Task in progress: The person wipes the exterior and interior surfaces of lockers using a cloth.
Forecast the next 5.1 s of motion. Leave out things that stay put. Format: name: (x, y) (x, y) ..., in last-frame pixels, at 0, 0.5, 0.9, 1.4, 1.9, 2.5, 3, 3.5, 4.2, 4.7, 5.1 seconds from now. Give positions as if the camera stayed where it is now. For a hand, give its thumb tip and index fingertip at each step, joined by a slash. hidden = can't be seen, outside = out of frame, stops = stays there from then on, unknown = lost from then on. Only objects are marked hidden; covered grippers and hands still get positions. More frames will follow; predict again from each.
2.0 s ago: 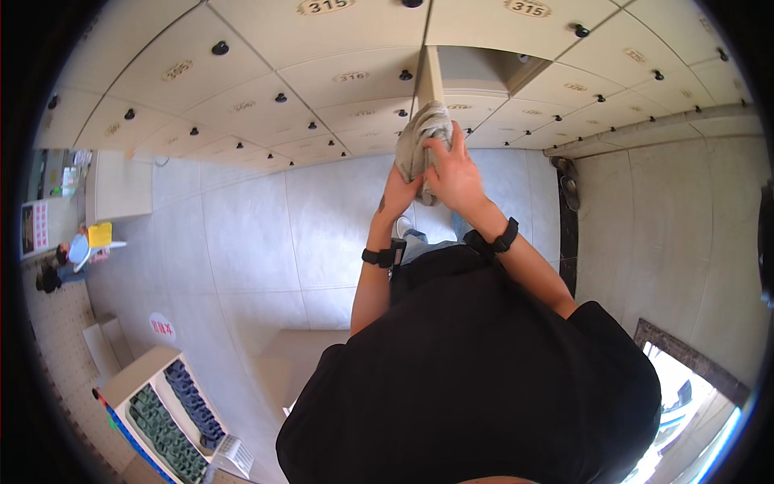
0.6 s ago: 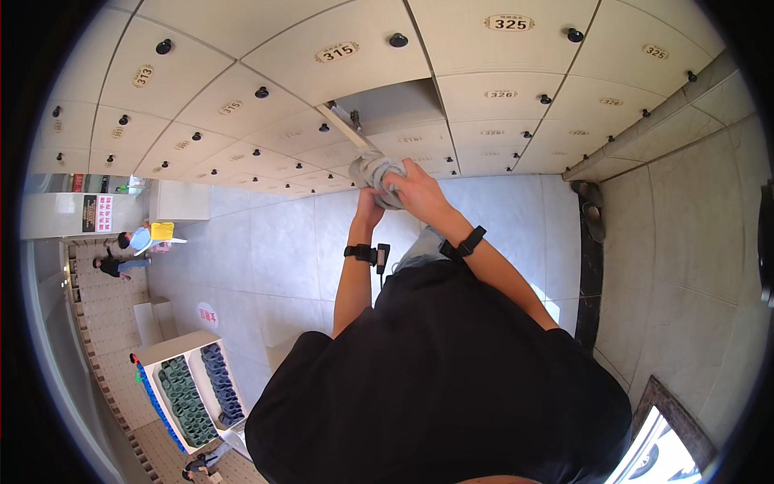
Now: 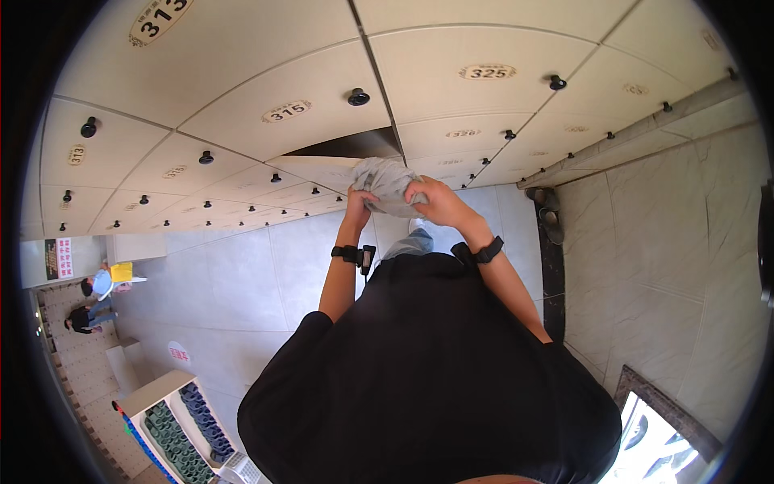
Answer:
grey-beige cloth: (386, 185) (392, 162) (392, 158) (424, 157) (481, 147) (420, 131) (384, 142) (469, 120) (574, 130) (649, 244) (703, 284)
left hand: (375, 197)/(377, 169) (381, 176)/(382, 156) (382, 174)/(376, 159) (428, 181)/(421, 165) (465, 169)/(467, 152) (406, 154)/(395, 141) (383, 156)/(369, 136) (462, 152)/(461, 121) (558, 147)/(557, 123) (646, 235)/(662, 232) (696, 251)/(708, 258)
right hand: (418, 205)/(410, 198) (421, 173)/(414, 166) (427, 165)/(417, 159) (460, 158)/(451, 157) (512, 154)/(502, 138) (438, 140)/(436, 125) (395, 144)/(401, 136) (487, 133)/(491, 121) (597, 166)/(603, 146) (643, 253)/(651, 248) (698, 302)/(704, 315)

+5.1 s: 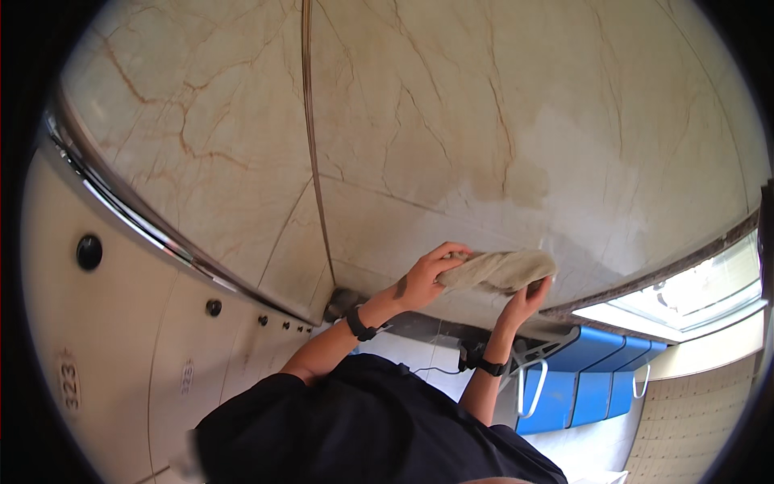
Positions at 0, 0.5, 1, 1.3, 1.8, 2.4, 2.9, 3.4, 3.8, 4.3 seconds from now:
grey-beige cloth: (498, 270) (475, 186) (462, 194) (478, 216) (572, 265) (570, 250) (507, 202) (361, 158) (339, 188) (352, 208)
left hand: (446, 280)/(466, 263) (471, 214)/(480, 186) (473, 222)/(462, 188) (493, 246)/(488, 217) (578, 285)/(591, 270) (567, 269)/(580, 264) (491, 230)/(503, 213) (356, 181)/(350, 153) (347, 200)/(332, 181) (364, 216)/(348, 201)
right hand: (518, 276)/(541, 264) (446, 216)/(465, 198) (455, 211)/(456, 201) (469, 239)/(473, 232) (558, 277)/(568, 268) (534, 261)/(546, 251) (473, 205)/(486, 187) (362, 184)/(364, 163) (352, 213)/(348, 197) (379, 245)/(371, 225)

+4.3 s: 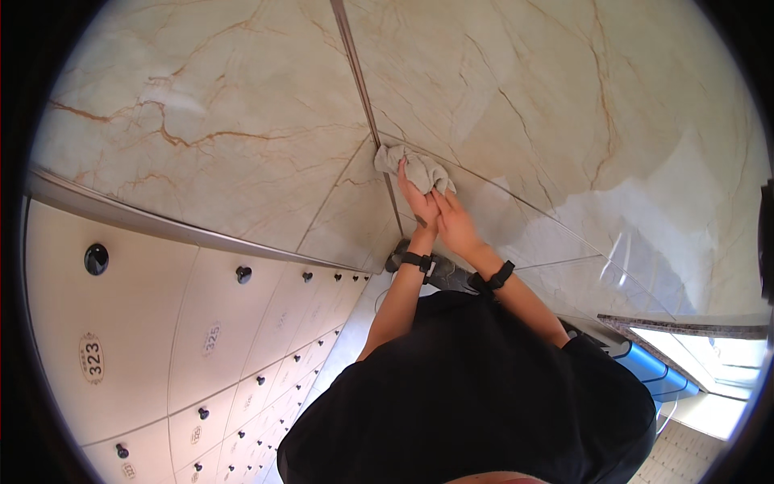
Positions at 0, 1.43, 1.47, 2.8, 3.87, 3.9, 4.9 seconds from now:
grey-beige cloth: (415, 169) (462, 187) (458, 183) (402, 186) (493, 164) (478, 156) (291, 198)
left hand: (428, 180)/(412, 162) (454, 194)/(456, 174) (448, 190)/(449, 169) (387, 179)/(392, 174) (495, 168)/(505, 152) (481, 160)/(487, 141) (317, 149)/(293, 145)
right hand: (440, 215)/(435, 191) (478, 226)/(480, 194) (473, 223)/(475, 190) (414, 205)/(408, 183) (483, 196)/(501, 167) (474, 191)/(487, 162) (339, 182)/(321, 151)

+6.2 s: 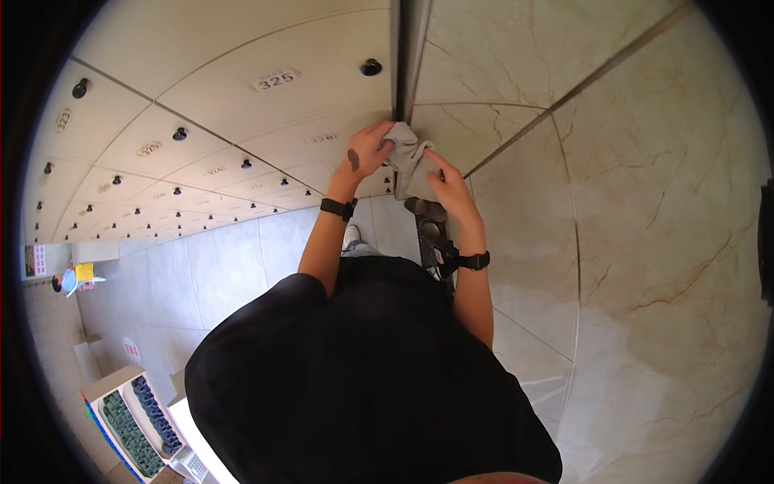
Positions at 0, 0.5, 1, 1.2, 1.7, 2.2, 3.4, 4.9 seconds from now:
grey-beige cloth: (405, 154) (366, 147) (371, 159) (365, 171) (364, 198) (368, 235) (240, 250) (238, 262)
beige locker door 326: (321, 139) (321, 139) (321, 139) (326, 144) (308, 167) (283, 183) (227, 194) (246, 207)
left hand: (385, 142)/(391, 126) (336, 160)/(341, 143) (344, 180)/(344, 169) (336, 190)/(332, 182) (349, 190)/(358, 174) (345, 215)/(347, 200) (258, 281)/(253, 267) (249, 274)/(226, 264)
right hand: (425, 175)/(424, 152) (385, 148)/(408, 140) (392, 144)/(405, 147) (390, 153)/(402, 154) (377, 186)/(387, 188) (387, 237)/(383, 228) (252, 222)/(238, 207) (255, 257)/(232, 253)

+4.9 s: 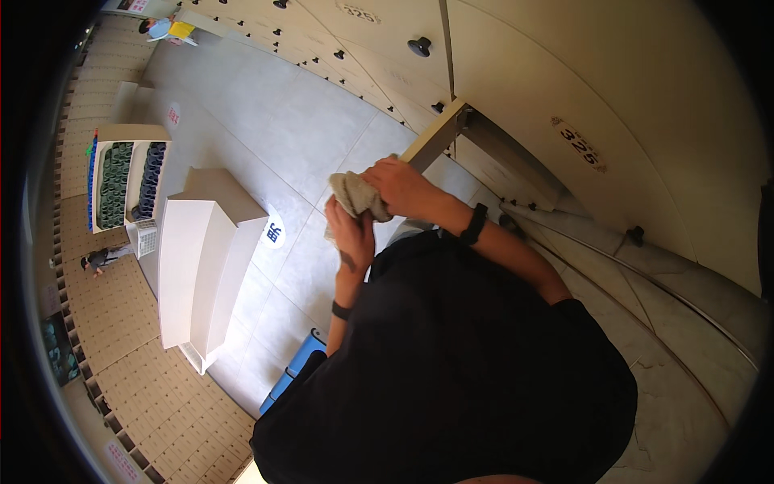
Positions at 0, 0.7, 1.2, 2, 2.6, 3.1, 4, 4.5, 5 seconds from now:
grey-beige cloth: (360, 194) (444, 143) (498, 193) (479, 148) (530, 194) (462, 177) (375, 202) (391, 243) (463, 265)
beige locker door 326: (414, 157) (407, 159) (407, 159) (407, 159) (407, 159) (407, 159) (439, 146) (448, 158) (468, 166)
left hand: (362, 212)/(350, 188) (444, 161)/(457, 140) (480, 174)/(500, 160) (475, 153)/(486, 141) (517, 196)/(524, 193) (414, 190)/(419, 171) (374, 208)/(387, 200) (387, 233)/(404, 227) (450, 256)/(470, 244)
right hand: (379, 200)/(362, 181) (459, 154)/(472, 121) (510, 217)/(520, 204) (490, 163)/(486, 145) (535, 208)/(533, 194) (494, 167)/(473, 141) (383, 179)/(379, 168) (395, 232)/(394, 222) (476, 263)/(474, 257)

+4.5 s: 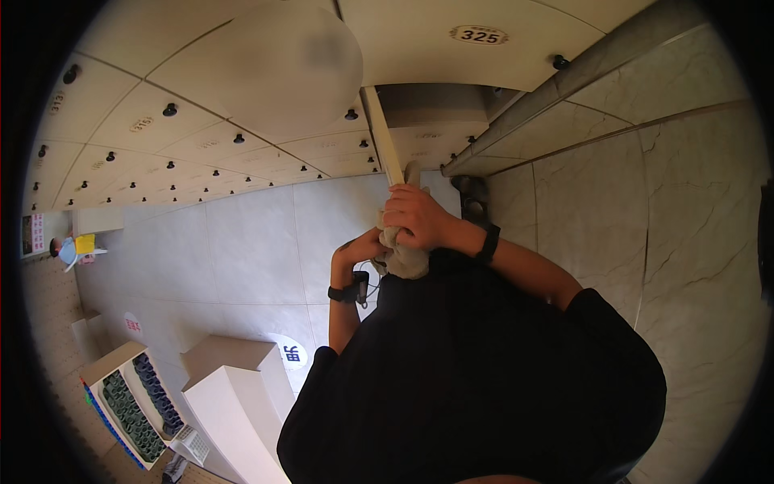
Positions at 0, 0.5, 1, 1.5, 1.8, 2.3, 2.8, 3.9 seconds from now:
grey-beige cloth: (403, 248) (469, 215) (498, 180) (502, 177) (495, 183) (487, 199) (396, 257) (512, 133)
beige locker door 326: (386, 151) (407, 144) (423, 134) (433, 138) (427, 139) (418, 138) (372, 166) (371, 175)
left hand: (391, 248)/(398, 234) (451, 222)/(456, 202) (489, 183)/(483, 175) (484, 192)/(483, 187) (481, 189)/(484, 185) (475, 192)/(480, 182) (387, 252)/(380, 238) (492, 122)/(494, 108)
right hand: (402, 228)/(395, 221) (479, 197)/(474, 193) (514, 164)/(508, 159) (523, 160)/(514, 158) (525, 166)/(515, 166) (510, 168)/(501, 166) (404, 236)/(392, 239) (527, 155)/(522, 145)

